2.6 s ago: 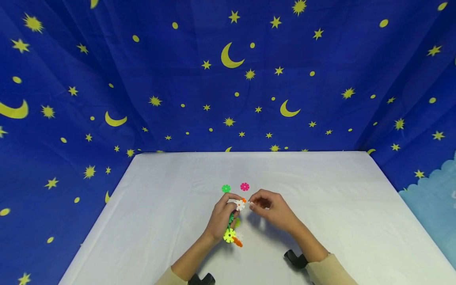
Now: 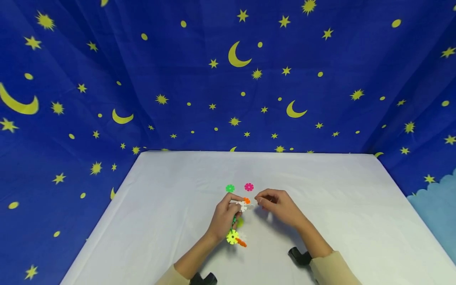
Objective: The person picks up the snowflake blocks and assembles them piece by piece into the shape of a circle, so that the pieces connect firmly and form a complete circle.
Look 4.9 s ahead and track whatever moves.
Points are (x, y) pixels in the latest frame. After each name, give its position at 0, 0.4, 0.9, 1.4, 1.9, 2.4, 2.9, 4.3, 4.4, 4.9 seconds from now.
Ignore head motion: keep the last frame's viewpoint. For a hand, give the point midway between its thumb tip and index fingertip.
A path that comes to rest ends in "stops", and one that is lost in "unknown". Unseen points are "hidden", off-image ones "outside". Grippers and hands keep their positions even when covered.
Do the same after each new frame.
pink snowflake block: (249, 187) (249, 187) (249, 187) (250, 187) (252, 189) (253, 196) (258, 205) stops
right hand: (255, 201) (252, 193) (250, 185) (250, 188) (253, 188) (253, 194) (256, 202) stops

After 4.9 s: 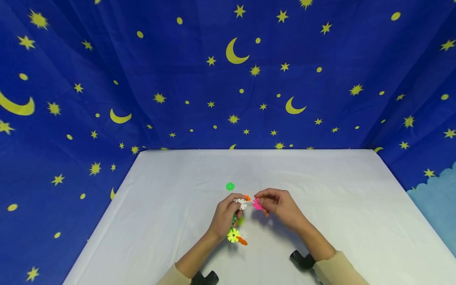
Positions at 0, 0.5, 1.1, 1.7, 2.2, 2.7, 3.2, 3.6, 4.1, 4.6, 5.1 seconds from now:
pink snowflake block: (257, 204) (257, 204) (254, 202) (245, 201) (241, 197) (242, 198) stops
right hand: (256, 201) (255, 199) (253, 198) (244, 196) (245, 191) (243, 199) (246, 201) (248, 198) (252, 199) stops

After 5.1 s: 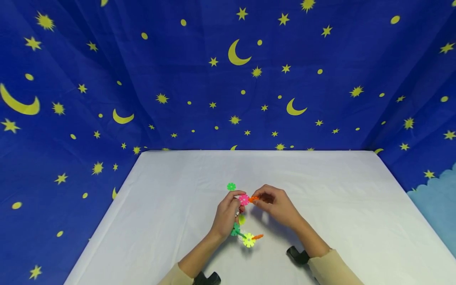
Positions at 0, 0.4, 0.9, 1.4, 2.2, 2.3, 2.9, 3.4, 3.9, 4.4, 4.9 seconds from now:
pink snowflake block: (244, 200) (244, 201) (244, 201) (243, 201) (237, 196) (236, 196) (231, 197) stops
orange snowflake block: (254, 199) (253, 200) (252, 199) (251, 199) (245, 195) (245, 195) (242, 195) stops
right hand: (252, 201) (252, 202) (250, 203) (250, 201) (245, 202) (244, 202) (238, 206) (240, 207) (241, 210) stops

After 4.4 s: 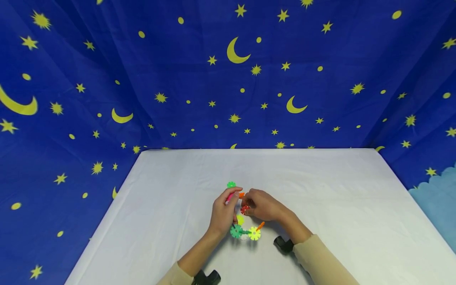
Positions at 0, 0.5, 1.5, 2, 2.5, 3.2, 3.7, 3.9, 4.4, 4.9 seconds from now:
red snowflake block: (245, 209) (246, 209) (251, 197) (251, 195) (250, 196) (250, 198) (248, 197) (247, 198) (245, 196) (242, 192)
left hand: (238, 191) (238, 194) (239, 196) (240, 197) (241, 198) (242, 200) (243, 200) (242, 197) (240, 191) (236, 188)
right hand: (243, 210) (243, 210) (250, 194) (250, 191) (250, 192) (248, 196) (247, 196) (246, 195) (248, 192) (247, 201)

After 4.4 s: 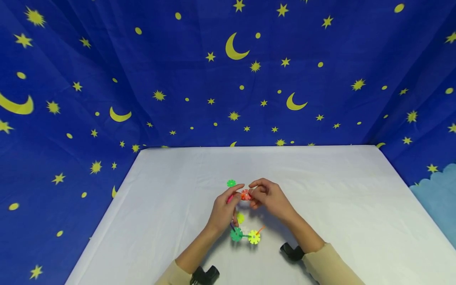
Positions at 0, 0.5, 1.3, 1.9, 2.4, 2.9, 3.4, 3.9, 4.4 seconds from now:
multicolored snowflake block chain: (234, 226) (231, 223) stops
orange snowflake block: (240, 196) (236, 194) (230, 191) (231, 191) (230, 191) (232, 192) stops
red snowflake block: (245, 195) (241, 191) (236, 188) (236, 189) (235, 188) (237, 189) stops
pink snowflake block: hidden hidden hidden (232, 210) (232, 210) (235, 205) (240, 198) (251, 191) (258, 188)
yellow snowflake block: (241, 218) (241, 218) (241, 218) (240, 218) (240, 222) (240, 222) (240, 219) (256, 209) (256, 211)
left hand: (240, 190) (236, 186) (230, 185) (231, 186) (230, 185) (231, 186) stops
right hand: (248, 190) (247, 199) (231, 225) (239, 218) (239, 216) (238, 216) (238, 213) (252, 205) (256, 202)

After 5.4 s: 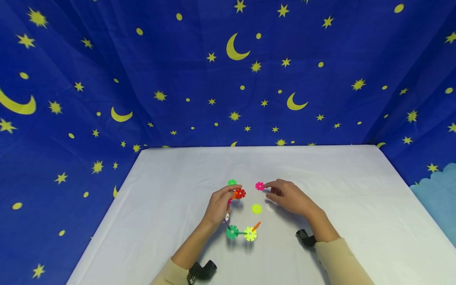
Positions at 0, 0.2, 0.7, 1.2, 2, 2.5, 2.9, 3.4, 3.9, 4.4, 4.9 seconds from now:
yellow snowflake block: (256, 209) (256, 209) (256, 209) (256, 209) (257, 206) (255, 198) (253, 196) stops
right hand: (263, 193) (262, 195) (256, 205) (255, 211) (255, 206) (254, 199) (252, 195) (250, 197) (251, 199) stops

